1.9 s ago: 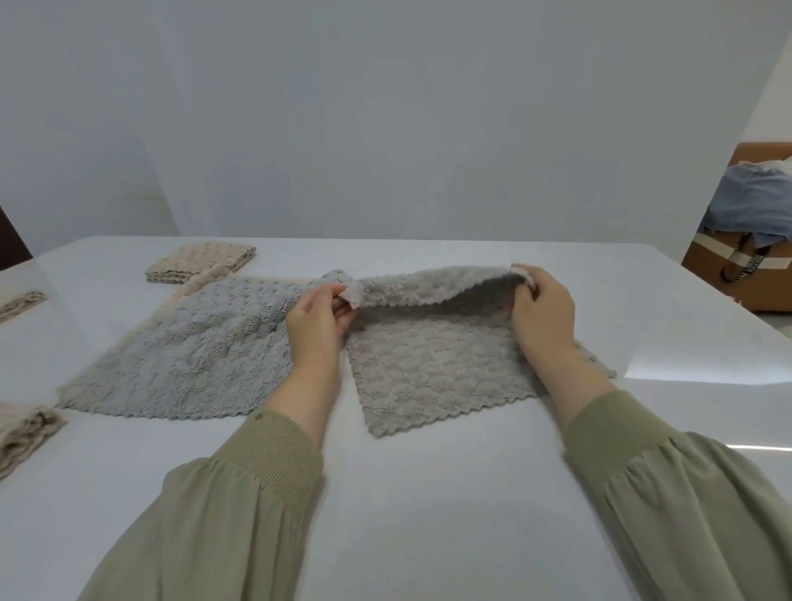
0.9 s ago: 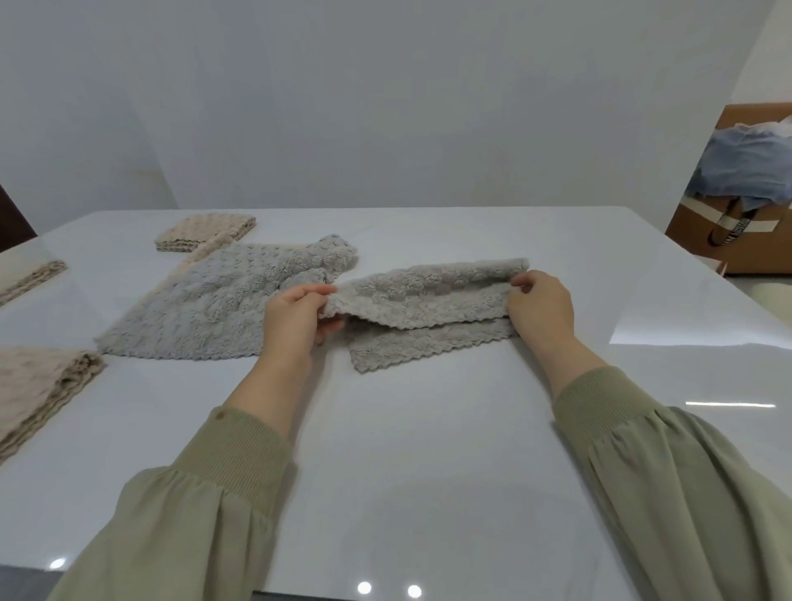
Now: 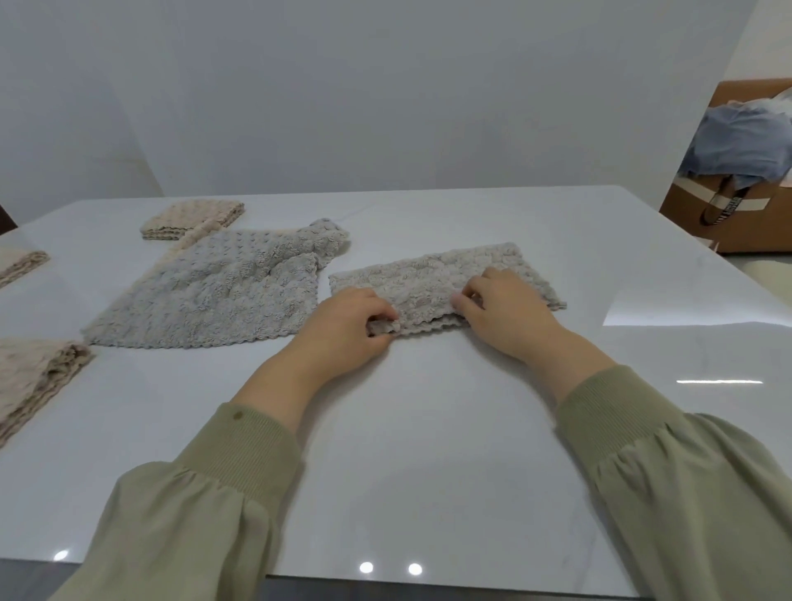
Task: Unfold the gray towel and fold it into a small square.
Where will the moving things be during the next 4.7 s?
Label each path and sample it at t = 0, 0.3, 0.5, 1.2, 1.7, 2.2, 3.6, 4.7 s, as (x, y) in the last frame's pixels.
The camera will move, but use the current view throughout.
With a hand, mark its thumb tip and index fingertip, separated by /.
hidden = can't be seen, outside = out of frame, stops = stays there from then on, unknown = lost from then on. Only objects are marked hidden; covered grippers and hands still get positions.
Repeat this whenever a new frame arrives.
gray textured towel: (436, 288) (432, 295) (434, 294) (442, 297) (434, 294) (431, 329) (449, 320) (434, 320)
left hand: (388, 328)/(396, 314) (355, 329)/(370, 324) (387, 329)/(391, 322) (395, 335)/(401, 331) (390, 332)/(400, 320) (385, 286)/(393, 288) (414, 328)/(400, 288) (340, 282)/(337, 291)
right hand: (453, 292)/(466, 302) (446, 325)/(461, 307) (433, 331)/(448, 302) (540, 308)/(527, 306) (446, 322)/(453, 312) (453, 270)/(464, 296) (519, 270)/(522, 277) (517, 272)/(524, 277)

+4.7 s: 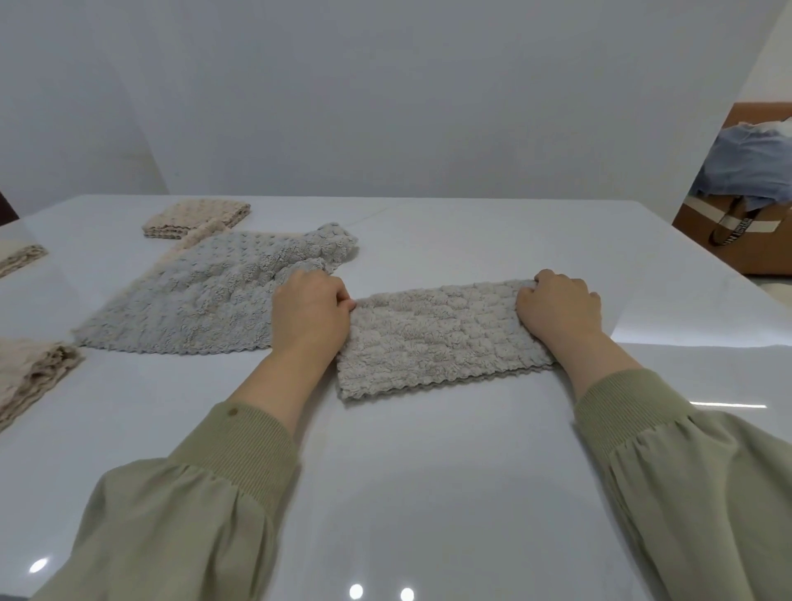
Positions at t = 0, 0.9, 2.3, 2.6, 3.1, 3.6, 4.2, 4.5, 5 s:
gray textured towel: (445, 335) (463, 334) (447, 390) (430, 398) (422, 370) (429, 354) (428, 314) (430, 319) (426, 328)
left hand: (349, 291)/(345, 300) (449, 349)/(450, 305) (398, 292)/(392, 310) (405, 304)/(406, 312) (375, 284)/(384, 284) (363, 278)/(369, 278) (339, 248)/(363, 259) (376, 285)/(359, 268) (365, 325)/(366, 288)
right hand: (534, 287)/(540, 292) (533, 290)/(526, 270) (475, 256)/(451, 243) (427, 267)/(407, 242) (455, 264)/(447, 272) (456, 278)/(457, 273) (468, 255)/(454, 244) (471, 255)/(461, 260) (470, 308)/(466, 297)

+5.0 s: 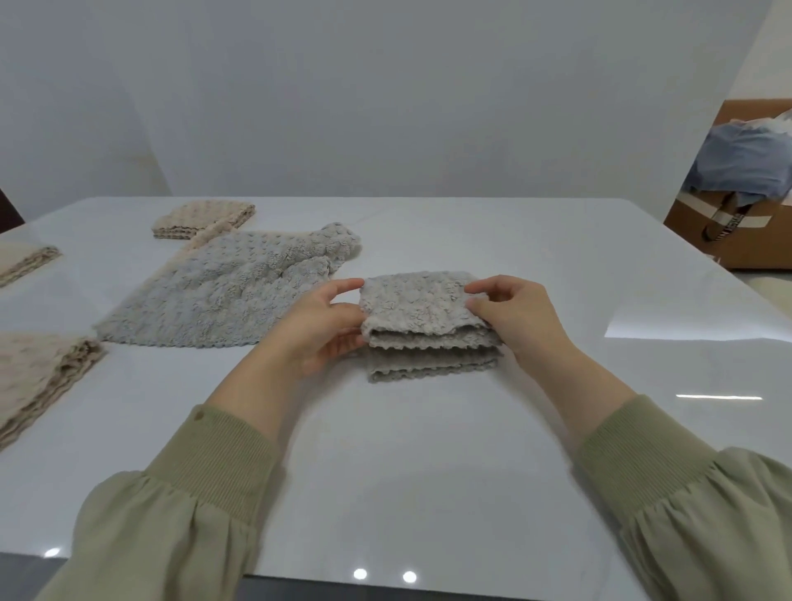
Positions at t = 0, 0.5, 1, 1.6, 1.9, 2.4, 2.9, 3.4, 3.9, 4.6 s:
gray textured towel: (427, 320) (421, 321) (431, 322) (431, 322) (431, 325) (428, 324) (428, 320) (425, 321) (405, 328) (406, 328)
left hand: (370, 318)/(370, 284) (369, 339)/(367, 291) (409, 318)/(413, 286) (410, 322)/(414, 291) (410, 331)/(415, 293) (411, 341)/(416, 297) (400, 374)/(403, 362) (406, 354)/(393, 365) (375, 310)/(381, 320) (368, 285)/(361, 272)
right hand: (468, 301)/(463, 290) (466, 310)/(458, 302) (468, 313)/(452, 300) (485, 323)/(467, 324) (482, 344)/(467, 349) (491, 344)/(474, 348) (489, 344)/(472, 348) (474, 299)/(493, 325) (413, 304)/(413, 281) (410, 307)/(415, 280)

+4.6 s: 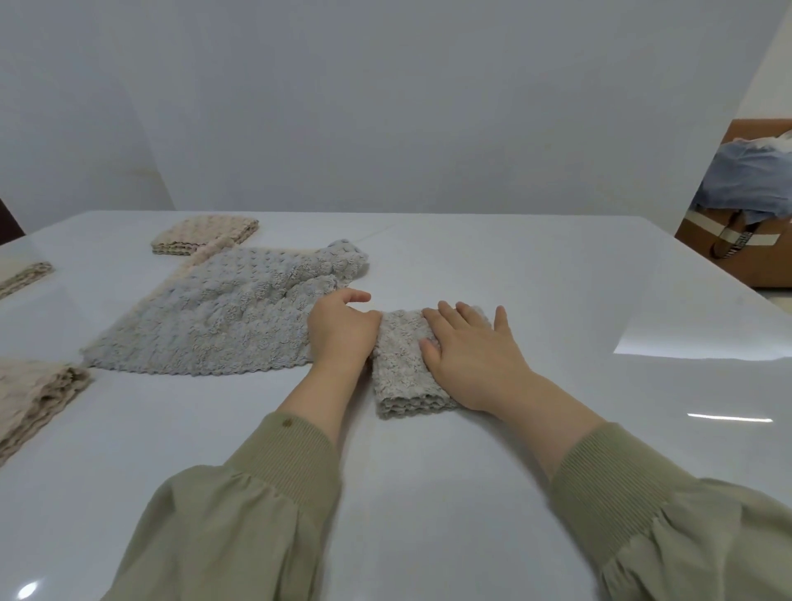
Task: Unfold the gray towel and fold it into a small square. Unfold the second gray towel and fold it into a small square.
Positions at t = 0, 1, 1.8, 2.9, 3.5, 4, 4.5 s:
gray textured towel: (421, 357) (429, 353) (476, 265) (489, 229) stops
left hand: (378, 308)/(370, 294) (402, 321)/(410, 301) (442, 270)/(434, 260) (466, 238)/(464, 224) (445, 274)/(449, 272) (330, 320)/(338, 304) (285, 313)/(292, 321)
right hand: (424, 333)/(428, 303) (411, 395)/(421, 326) (467, 284)/(473, 251) (492, 247)/(501, 224) (483, 280)/(499, 256) (418, 321)/(432, 293) (380, 337)/(374, 304)

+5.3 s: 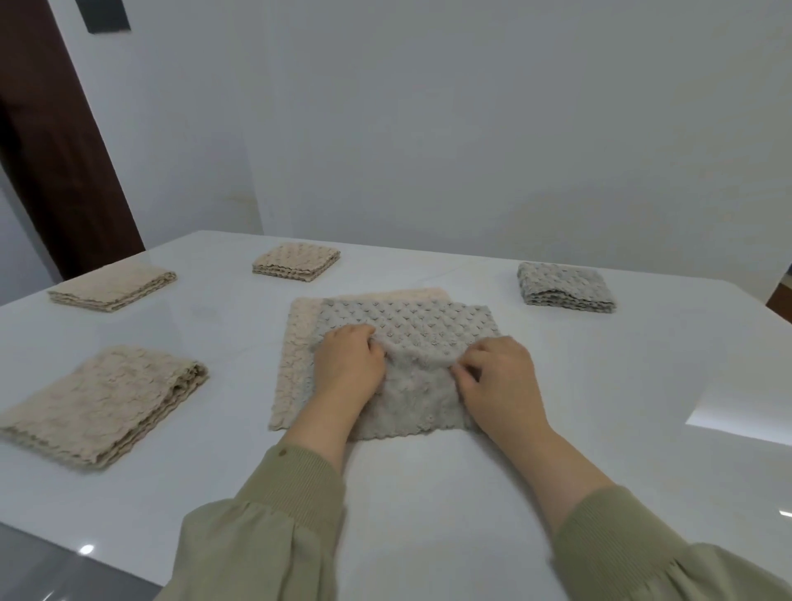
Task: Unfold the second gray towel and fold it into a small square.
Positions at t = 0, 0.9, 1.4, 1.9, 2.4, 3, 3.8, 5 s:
gray textured towel: (411, 366) (511, 351) (517, 361) (521, 382) (523, 440) (543, 403) (500, 415) (514, 427)
beige textured towel: (303, 341) (356, 342) (315, 332) stops
left hand: (372, 334)/(371, 322) (314, 334)/(313, 306) (338, 353)/(348, 340) (453, 359)/(445, 387) (493, 385)/(495, 378) (460, 357)/(456, 368) (400, 345)/(415, 316) (497, 414)/(479, 351)
right hand: (455, 364)/(458, 375) (511, 361)/(516, 341) (475, 360)/(475, 368) (495, 354)/(503, 383) (565, 385)/(570, 386) (585, 363)/(588, 350) (501, 400)/(529, 410) (543, 360)/(544, 353)

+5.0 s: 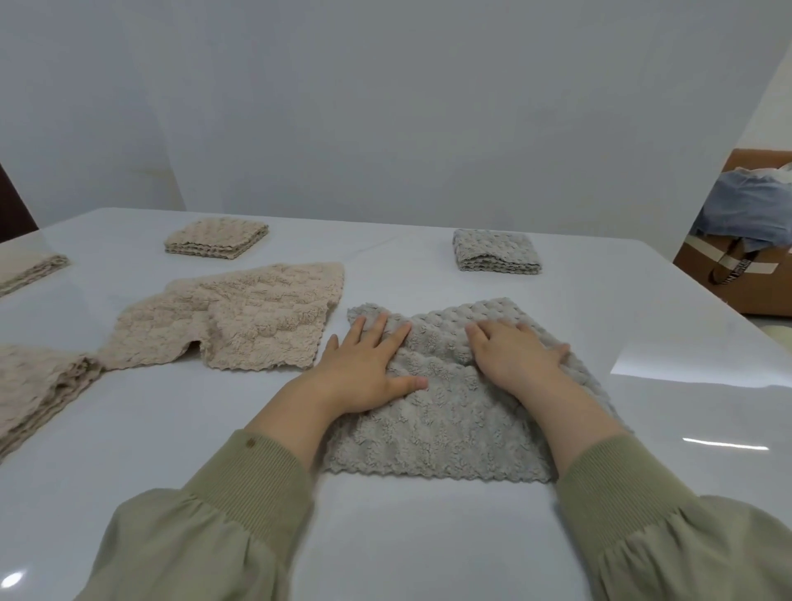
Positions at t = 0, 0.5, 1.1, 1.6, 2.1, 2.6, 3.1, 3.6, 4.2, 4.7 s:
gray textured towel: (453, 390) (450, 380) (455, 385) (444, 393) (441, 396) (442, 395) (443, 397) (450, 389) (454, 371) (441, 339)
left hand: (426, 379)/(409, 318) (425, 382)/(407, 320) (440, 399)/(433, 344) (396, 327)/(406, 325) (375, 297)/(387, 286) (377, 312)/(378, 290) (388, 311)/(387, 306) (364, 291)/(368, 277) (359, 280)/(369, 264) (354, 284)/(367, 281)
right hand: (470, 322)/(474, 316) (452, 315)/(449, 300) (457, 369)/(477, 333) (477, 311)/(495, 329) (503, 299)/(498, 300) (503, 310)/(518, 302) (512, 314)/(511, 303) (543, 297)/(536, 295) (541, 268)/(526, 279) (539, 287)/(523, 292)

